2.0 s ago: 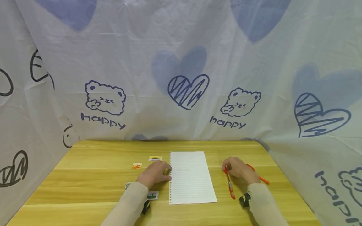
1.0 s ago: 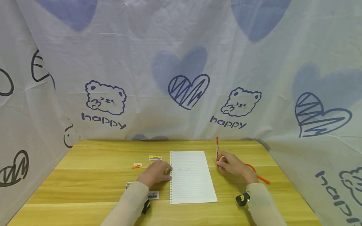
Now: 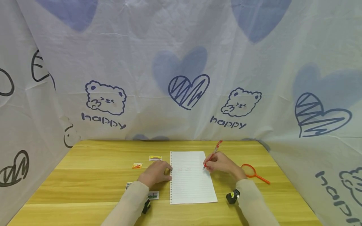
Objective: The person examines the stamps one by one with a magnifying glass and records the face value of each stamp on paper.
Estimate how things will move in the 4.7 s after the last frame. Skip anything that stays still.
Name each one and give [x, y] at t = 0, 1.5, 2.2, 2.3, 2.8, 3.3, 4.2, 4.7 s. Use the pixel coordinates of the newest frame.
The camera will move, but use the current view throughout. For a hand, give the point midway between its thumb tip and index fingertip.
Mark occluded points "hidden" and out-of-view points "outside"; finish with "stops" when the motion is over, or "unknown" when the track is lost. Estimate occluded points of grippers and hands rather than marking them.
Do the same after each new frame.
red pen: [212, 155] [207, 156] [209, 157] [209, 157] [208, 157] [211, 156] [221, 162] [222, 170]
right hand: [203, 162] [196, 163] [197, 163] [197, 162] [197, 162] [199, 161] [210, 160] [216, 161]

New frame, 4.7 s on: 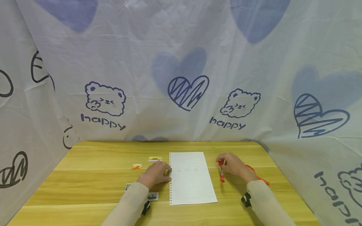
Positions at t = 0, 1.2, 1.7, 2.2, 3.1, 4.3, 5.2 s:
red pen: [221, 171] [226, 181] stops
left hand: [171, 173] [171, 172] [171, 172] [171, 172] [171, 172] [154, 168] [144, 165]
right hand: [216, 161] [221, 166] [222, 167] [222, 167] [218, 162] [220, 165] [234, 164]

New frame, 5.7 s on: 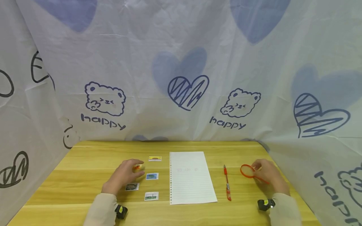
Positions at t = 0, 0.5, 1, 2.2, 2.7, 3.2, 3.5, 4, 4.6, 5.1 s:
orange magnifying glass: [253, 175] [255, 174] [257, 173] [255, 173] [238, 163] [216, 153] [202, 152] [185, 152] [174, 151] [170, 154]
left hand: [145, 165] [147, 163] [149, 156] stops
right hand: [248, 168] [251, 172] [252, 173] [250, 173] [238, 164] [218, 155] [206, 153] [190, 152] [177, 151] [172, 153]

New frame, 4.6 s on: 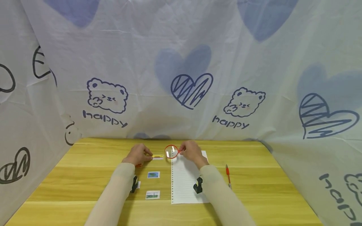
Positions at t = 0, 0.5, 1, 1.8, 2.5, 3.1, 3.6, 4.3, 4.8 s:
orange magnifying glass: [178, 151] [173, 154] [171, 155] [170, 156] [170, 156] [171, 156] [192, 154] [226, 159] [244, 165]
right hand: [179, 150] [174, 152] [171, 154] [171, 154] [171, 155] [170, 154] [190, 153] [224, 157] [241, 162]

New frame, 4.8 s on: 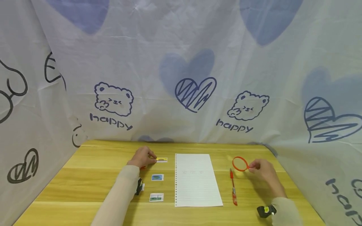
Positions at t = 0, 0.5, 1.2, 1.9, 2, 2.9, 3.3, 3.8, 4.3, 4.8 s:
red pen: [233, 187] [233, 187] [233, 187] [233, 187] [233, 187] [233, 187] [237, 187] [235, 188] [232, 186] [232, 162]
orange magnifying glass: [248, 167] [255, 174] [261, 178] [265, 180] [265, 179] [267, 181] stops
left hand: [156, 157] [156, 157] [157, 157] [157, 158] [157, 158] [177, 173] [179, 179] stops
right hand: [245, 166] [252, 172] [257, 175] [259, 177] [259, 177] [234, 173] [230, 176] [229, 176] [227, 173] [221, 164]

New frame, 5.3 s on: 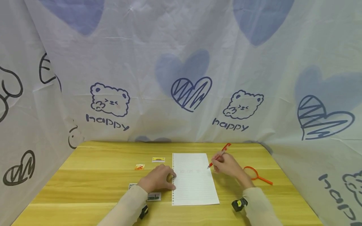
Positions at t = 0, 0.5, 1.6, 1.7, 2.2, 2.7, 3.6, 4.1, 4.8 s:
red pen: [218, 156] [209, 159] [193, 163] stops
right hand: [209, 160] [196, 160] [182, 168] [181, 168] [180, 170] stops

